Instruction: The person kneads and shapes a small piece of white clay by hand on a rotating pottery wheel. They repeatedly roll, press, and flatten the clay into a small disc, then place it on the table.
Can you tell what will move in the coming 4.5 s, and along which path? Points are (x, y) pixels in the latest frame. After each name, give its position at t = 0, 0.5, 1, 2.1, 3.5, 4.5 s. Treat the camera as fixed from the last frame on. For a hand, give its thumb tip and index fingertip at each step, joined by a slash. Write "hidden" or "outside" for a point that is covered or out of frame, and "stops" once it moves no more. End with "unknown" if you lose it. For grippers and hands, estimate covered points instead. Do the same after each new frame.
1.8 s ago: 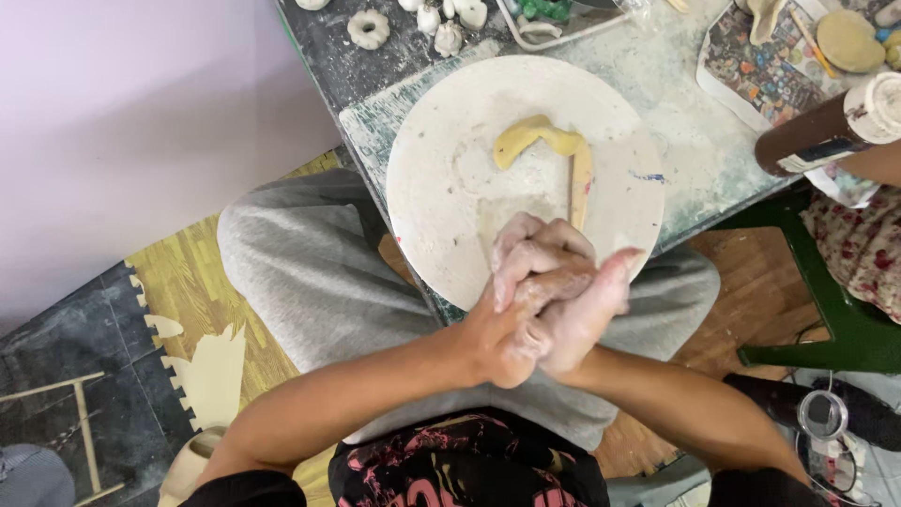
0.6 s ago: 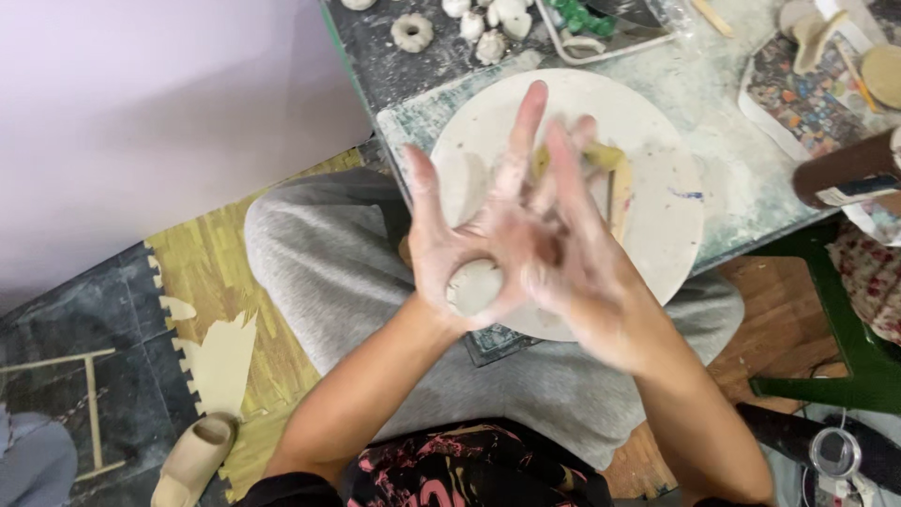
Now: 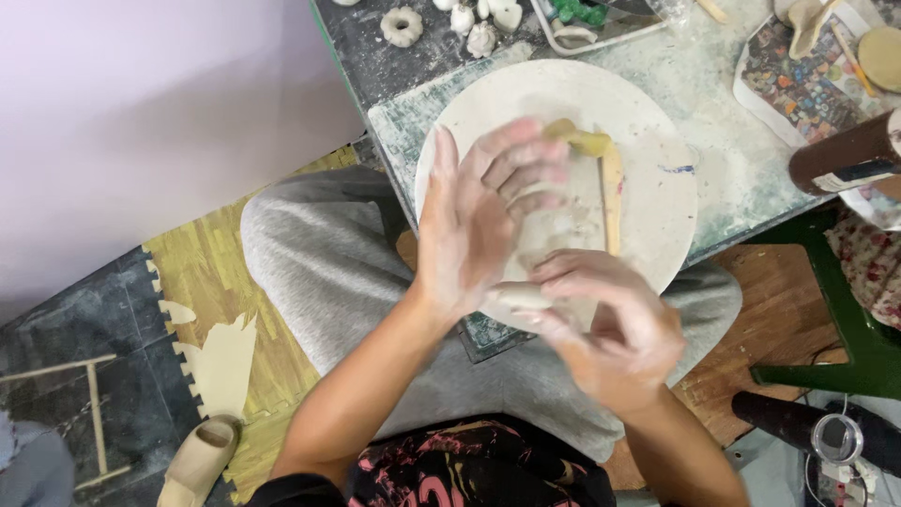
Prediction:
small piece of white clay: (518, 297) (549, 276) (551, 262) (545, 284) (534, 291) (544, 309)
left hand: (439, 139)/(536, 125) (535, 301)/(543, 258) (536, 286)/(535, 246) (521, 294)/(530, 261) (527, 310)/(543, 288) (536, 319)/(555, 287)
right hand: (527, 312)/(550, 276) (561, 289)/(574, 257) (557, 274)/(571, 246) (548, 305)/(557, 275) (561, 321)/(561, 282) (585, 339)/(574, 287)

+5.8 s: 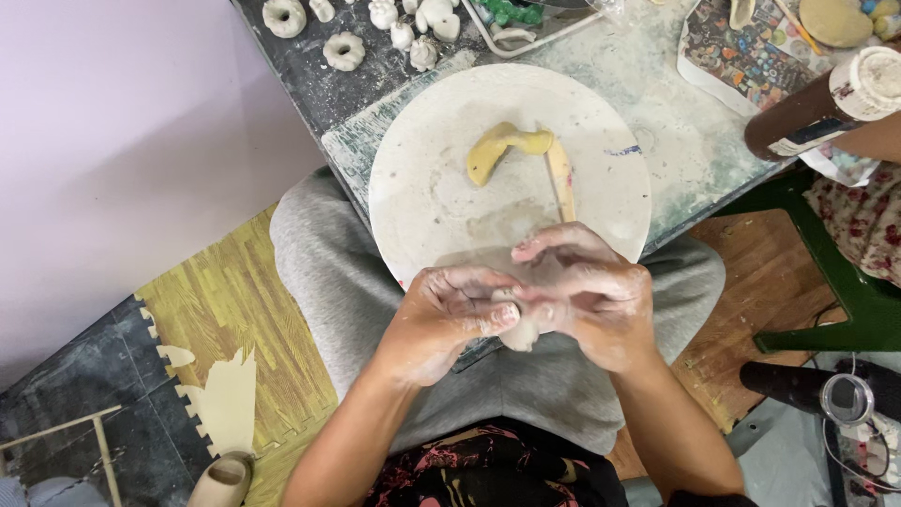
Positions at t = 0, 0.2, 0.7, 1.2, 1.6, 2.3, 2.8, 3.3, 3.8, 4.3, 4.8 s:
small piece of white clay: (518, 323) (518, 312) (519, 315) (515, 309) (514, 308) (506, 307) (502, 290) (512, 297) (511, 315) (506, 299) (504, 315)
left hand: (506, 319)/(514, 289) (498, 301)/(506, 272) (503, 313)/(511, 281) (502, 305)/(513, 264) (501, 308)/(507, 273) (493, 310)/(491, 273) (483, 281)/(489, 255) (501, 311)/(496, 281) (507, 327)/(496, 288) (502, 309)/(507, 251) (502, 315)/(498, 280)
right hand: (532, 321)/(526, 297) (516, 363)/(522, 282) (531, 361)/(529, 291) (523, 356)/(516, 276) (535, 338)/(531, 290) (519, 332)/(516, 278) (505, 336)/(515, 257) (516, 330)/(519, 267) (533, 306)/(513, 284) (493, 342)/(516, 271) (517, 345)/(521, 297)

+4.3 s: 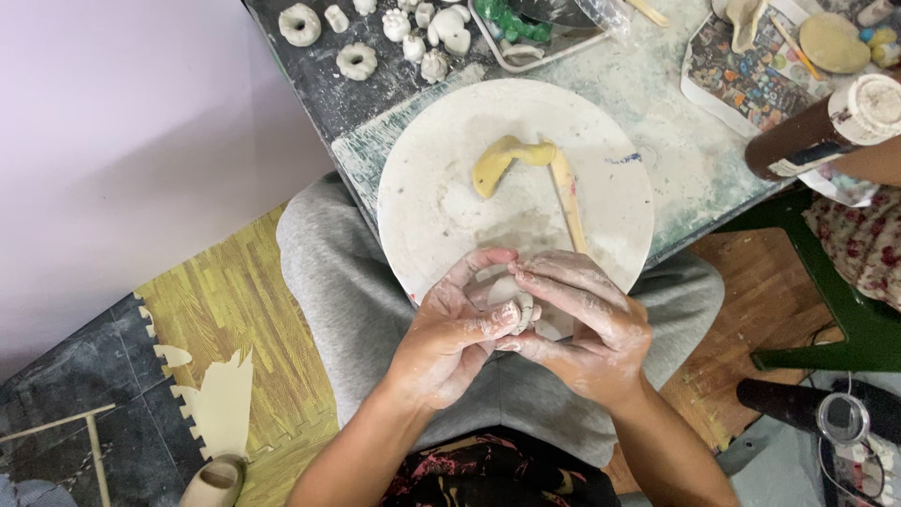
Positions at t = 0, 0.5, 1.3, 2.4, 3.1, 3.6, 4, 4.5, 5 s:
small piece of white clay: (512, 304) (510, 320) (516, 322) (540, 309) (535, 322) (534, 315) (536, 330) (526, 338) (521, 325)
left hand: (509, 315)/(513, 258) (507, 320)/(505, 286) (521, 333)/(524, 285) (546, 346)/(536, 310) (517, 323)/(529, 306) (517, 334)/(519, 302) (530, 342)/(529, 317) (519, 348)/(527, 309) (537, 350)/(511, 304)
right hand: (499, 346)/(523, 277) (522, 350)/(527, 303) (543, 304)/(549, 289) (568, 319)/(561, 286) (553, 329)/(551, 297) (541, 329)/(551, 296) (542, 345)/(556, 317) (531, 350)/(548, 329) (529, 361)/(539, 333)

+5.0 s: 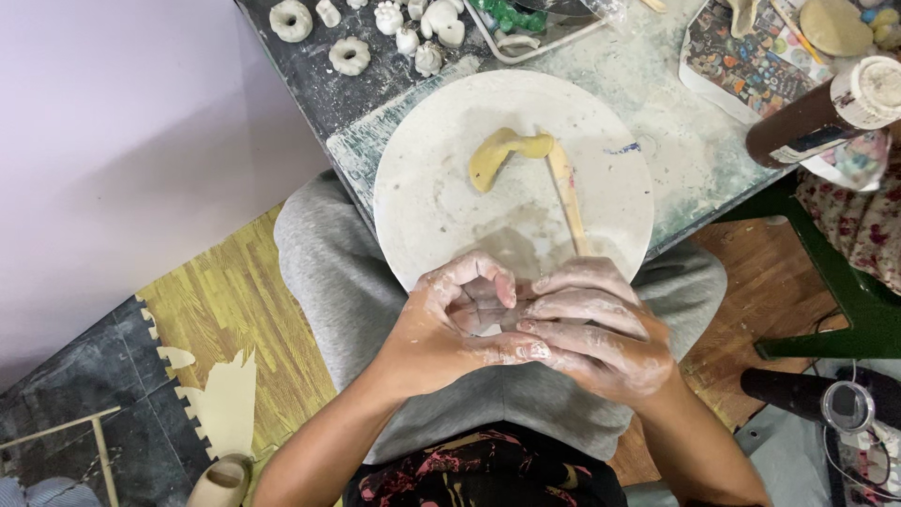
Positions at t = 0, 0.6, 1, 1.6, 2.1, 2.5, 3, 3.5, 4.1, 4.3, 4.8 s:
small piece of white clay: (521, 324) (536, 345) (517, 324) (534, 333) (541, 302) (536, 300) (535, 310) (538, 314) (531, 261) (540, 247) (539, 238)
left hand: (536, 348)/(510, 303) (520, 364)/(528, 296) (536, 357)/(542, 288) (513, 351)/(513, 316) (517, 311)/(527, 285) (521, 313)/(530, 278) (528, 314)/(528, 284) (519, 334)/(527, 287) (508, 251)/(502, 234) (511, 246)/(510, 210) (520, 255)/(502, 228)
right hand: (530, 359)/(539, 331) (536, 357)/(551, 345) (528, 345)/(541, 328) (535, 348)/(545, 350) (528, 324)/(531, 327) (544, 318)/(557, 281) (541, 319)/(559, 289) (560, 307)/(563, 283) (548, 266)/(561, 228) (542, 249)/(545, 227) (542, 244)/(541, 221)

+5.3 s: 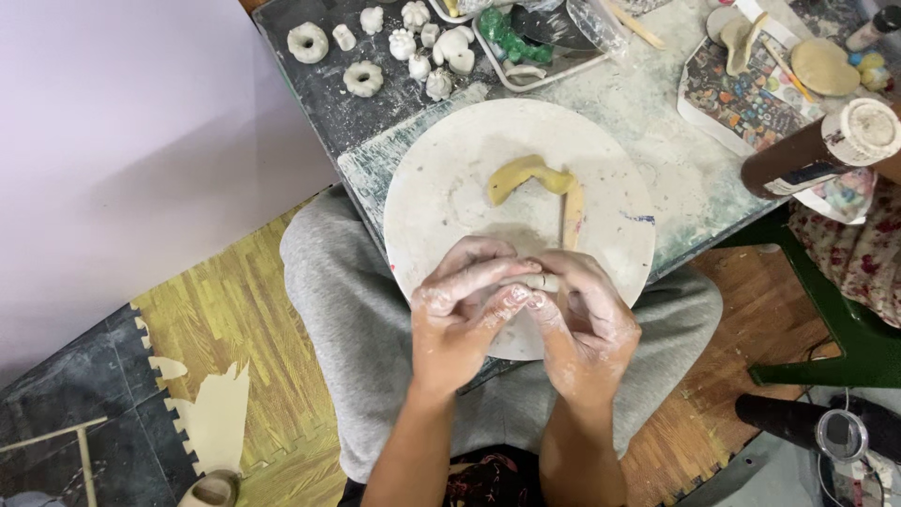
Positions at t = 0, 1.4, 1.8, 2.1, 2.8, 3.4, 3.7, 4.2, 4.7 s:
small piece of white clay: (535, 282) (508, 289) (517, 294) (510, 294) (523, 287) stops
left hand: (528, 296)/(525, 264) (504, 292)/(502, 274) (525, 319)/(522, 281) (503, 293)/(500, 271) (524, 306)/(508, 271) (509, 300)/(500, 272) (512, 300)/(500, 272) (509, 309)/(498, 268) (504, 301)/(497, 277)
right hand: (530, 296)/(549, 262) (524, 306)/(541, 275) (529, 306)/(543, 282) (514, 310)/(529, 277) (538, 302)/(551, 278) (542, 299)/(548, 265) (533, 303)/(544, 270) (538, 306)/(559, 263) (537, 311)/(552, 281)

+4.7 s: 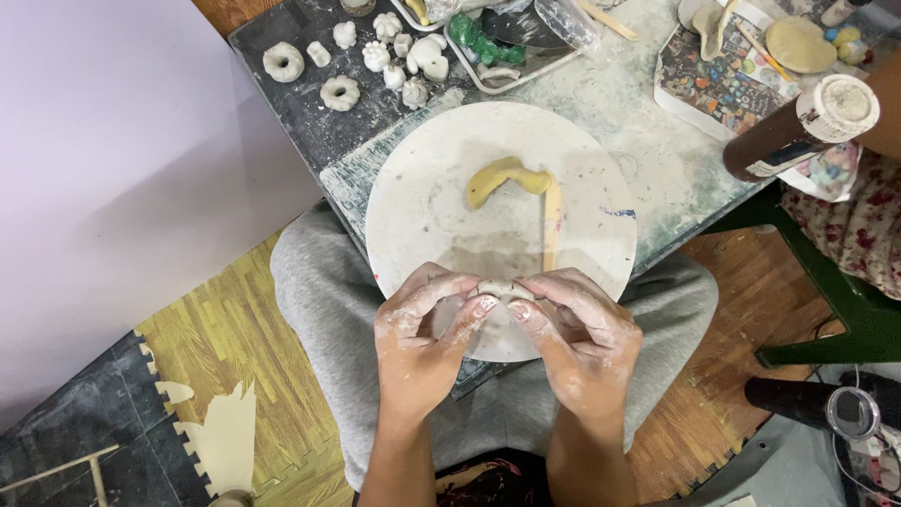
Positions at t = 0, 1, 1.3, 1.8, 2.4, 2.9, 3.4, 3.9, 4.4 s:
left hand: (487, 305)/(477, 282) (494, 308)/(484, 287) (497, 317)/(490, 286) (481, 311)/(476, 281) (484, 305)/(477, 284) (493, 308)/(486, 282) (513, 324)/(510, 282) (493, 309)/(482, 274) (497, 299)/(490, 278)
right hand: (520, 313)/(532, 282) (518, 312)/(526, 288) (520, 314)/(529, 286) (497, 320)/(514, 284) (501, 320)/(513, 292) (517, 299)/(520, 278) (523, 303)/(528, 281) (513, 307)/(518, 277) (514, 309)/(517, 279)

